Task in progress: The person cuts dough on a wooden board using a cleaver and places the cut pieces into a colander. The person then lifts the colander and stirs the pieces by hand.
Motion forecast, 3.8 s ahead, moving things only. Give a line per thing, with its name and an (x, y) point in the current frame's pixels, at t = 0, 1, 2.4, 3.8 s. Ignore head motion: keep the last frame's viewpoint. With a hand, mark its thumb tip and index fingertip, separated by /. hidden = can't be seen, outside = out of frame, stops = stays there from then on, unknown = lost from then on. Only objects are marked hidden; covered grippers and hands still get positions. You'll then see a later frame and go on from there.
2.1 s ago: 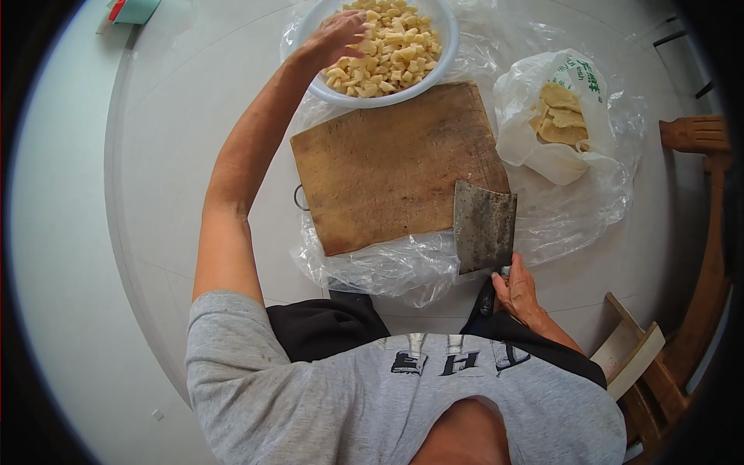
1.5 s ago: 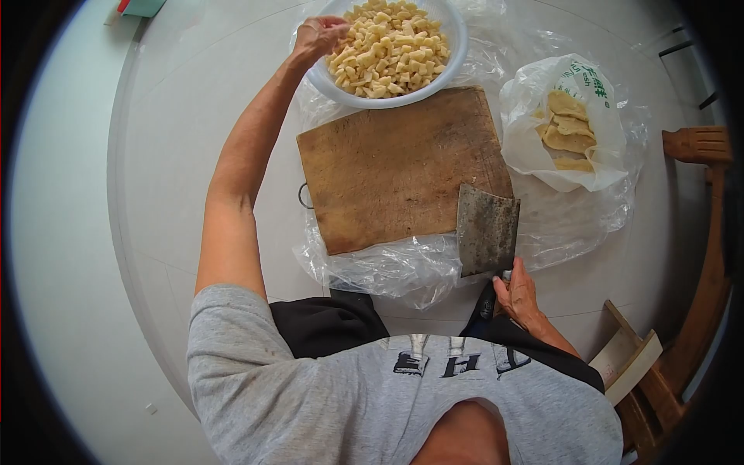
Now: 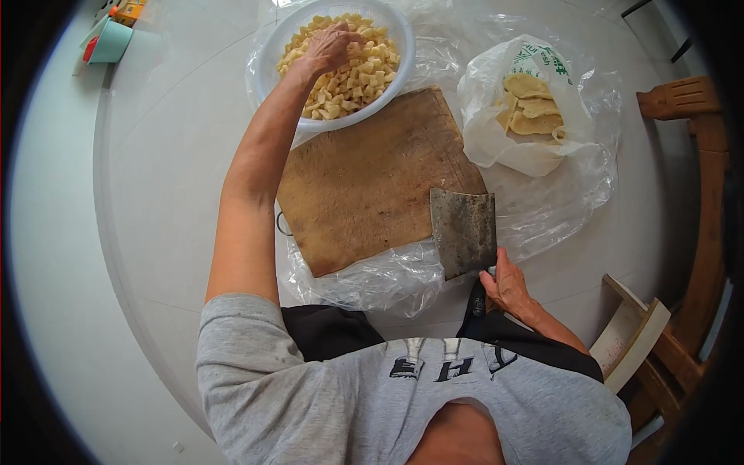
metal cleaver with wooden handle: (465, 237) (469, 241) (448, 202) (478, 242)
small pale dough piece: hidden (408, 167) (411, 173) (383, 112)
left hand: (348, 45)/(360, 39) (398, 172)/(405, 156) (414, 180)/(405, 170) (380, 114)/(381, 115)
right hand: (484, 273)/(495, 250) (486, 273)/(488, 261) (465, 224)/(474, 212) (488, 265)/(490, 256)

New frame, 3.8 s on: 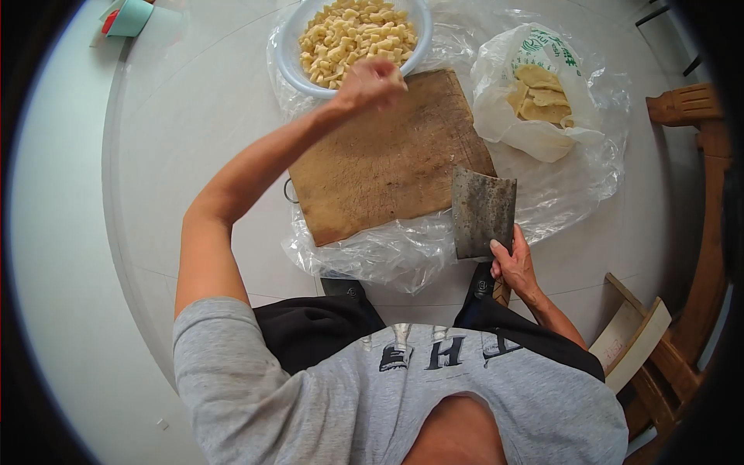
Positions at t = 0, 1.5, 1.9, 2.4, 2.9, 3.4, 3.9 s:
left hand: (396, 83)/(397, 85) (396, 29)/(394, 21) (350, 21)/(351, 10) (371, 64)/(381, 42) (320, 48)/(330, 29) (360, 56)/(373, 42) (349, 68)/(364, 39)

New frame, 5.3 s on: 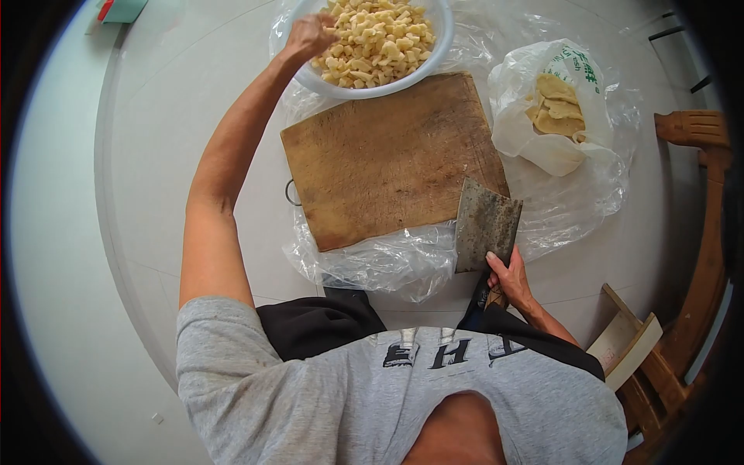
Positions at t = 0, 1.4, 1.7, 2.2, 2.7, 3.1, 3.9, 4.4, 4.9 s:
metal cleaver with wooden handle: (487, 231) (487, 231) (487, 231) (487, 231) (487, 231) (489, 235) (483, 198) (488, 214) (488, 219)
small pale dough piece: hidden hidden hidden hidden hidden (445, 135) (441, 154) (447, 154) hidden
left hand: (345, 38)/(332, 20) (347, 29)/(348, 11) (354, 37)/(355, 27) (353, 39)/(355, 35) (363, 35)/(358, 24) (432, 130)/(435, 123) (435, 160)/(433, 154) (439, 157)/(444, 149) (405, 84)/(403, 77)
right hand: (490, 254)/(495, 243) (490, 254)/(495, 245) (490, 254)/(495, 244) (490, 254)/(496, 243) (490, 254)/(496, 245) (494, 257)/(496, 246) (498, 219)/(511, 211) (504, 250)/(514, 241) (504, 251)/(514, 243)

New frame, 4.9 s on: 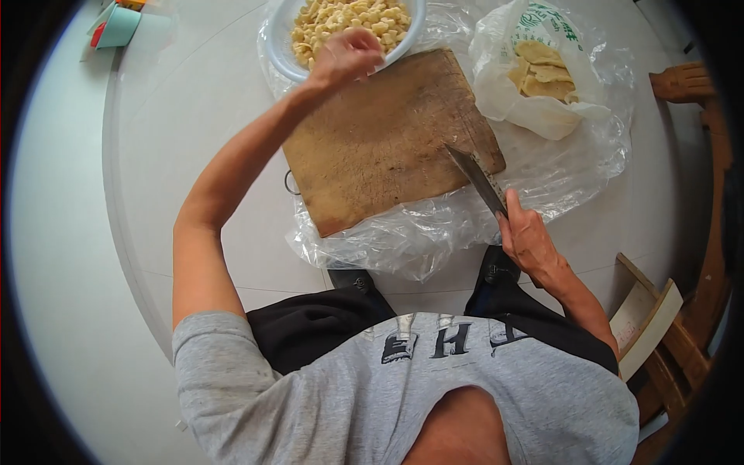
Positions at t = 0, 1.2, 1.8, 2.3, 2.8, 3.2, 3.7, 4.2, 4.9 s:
metal cleaver with wooden handle: (480, 185) (485, 180) (484, 181) (485, 181) (485, 181) (486, 179) (488, 181) (491, 185) (460, 171)
small clump of pale dough pieces: hidden hidden hidden hidden hidden (421, 105) (430, 139) (428, 143) (422, 138)
left hand: (379, 61)/(378, 56) (312, 34)/(313, 32) (314, 35)/(312, 35) (307, 45)/(308, 40) (309, 48)/(307, 46) (410, 100)/(412, 98) (421, 150)/(421, 137) (424, 147)/(419, 132) (423, 145)/(415, 125)
right hand: (501, 216)/(510, 207) (503, 211)/(511, 199) (503, 211)/(512, 200) (504, 211)/(512, 200) (504, 211)/(513, 200) (507, 208)/(518, 196) (507, 212)/(517, 201) (508, 214)/(519, 203) (479, 198)/(491, 188)

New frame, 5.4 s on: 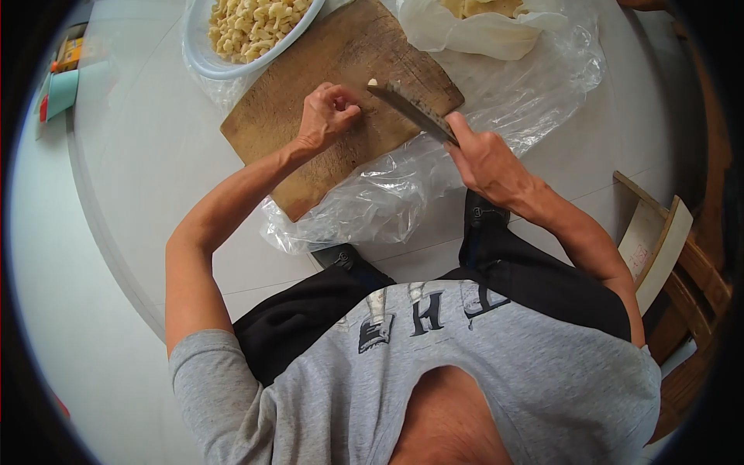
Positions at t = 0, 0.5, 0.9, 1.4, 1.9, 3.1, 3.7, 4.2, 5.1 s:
metal cleaver with wooden handle: (416, 115) (418, 131) (427, 133) (435, 126) (436, 122) (437, 122) (437, 123) (437, 123) (404, 100)
small pale dough piece: hidden hidden hidden hidden hidden hidden hidden (349, 63) (360, 75)
left hand: (356, 109)/(353, 102) (383, 94)/(388, 95) (287, 23)/(296, 15) (224, 13)/(210, 13) outside (202, 30)/(204, 27) (207, 21)/(212, 16) (339, 62)/(346, 58) (358, 83)/(355, 79)
right hand: (453, 146)/(456, 132) (473, 151)/(458, 135) (464, 158)/(466, 145) (462, 147)/(465, 134) (461, 148)/(461, 133) (459, 146)/(462, 135) (460, 147)/(463, 135) (462, 147)/(467, 134) (430, 115)/(440, 104)

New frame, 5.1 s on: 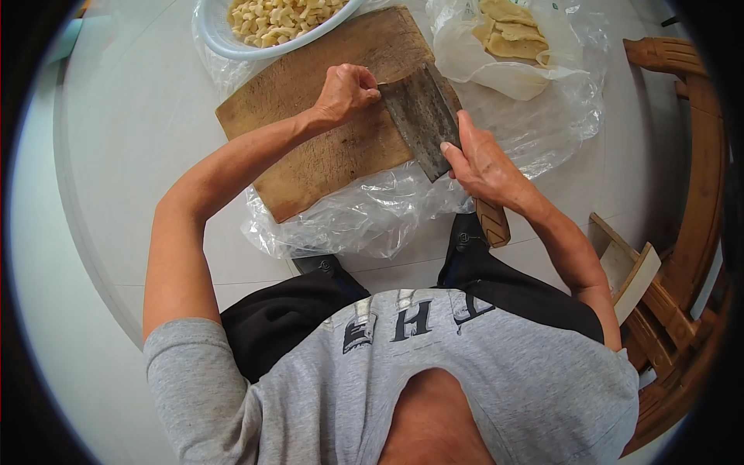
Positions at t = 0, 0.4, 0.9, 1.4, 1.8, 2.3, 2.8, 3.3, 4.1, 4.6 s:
metal cleaver with wooden handle: (423, 123) (435, 134) (447, 151) stops
left hand: (375, 94)/(372, 89) (365, 90)/(362, 82) (344, 44)/(353, 43) (254, 3)/(254, 8) outside/(259, 6) outside outside outside (256, 17)/(256, 17) (248, 4)/(252, 7)
right hand: (446, 143)/(457, 134) (462, 173)/(469, 158) (474, 181)/(482, 169) stops

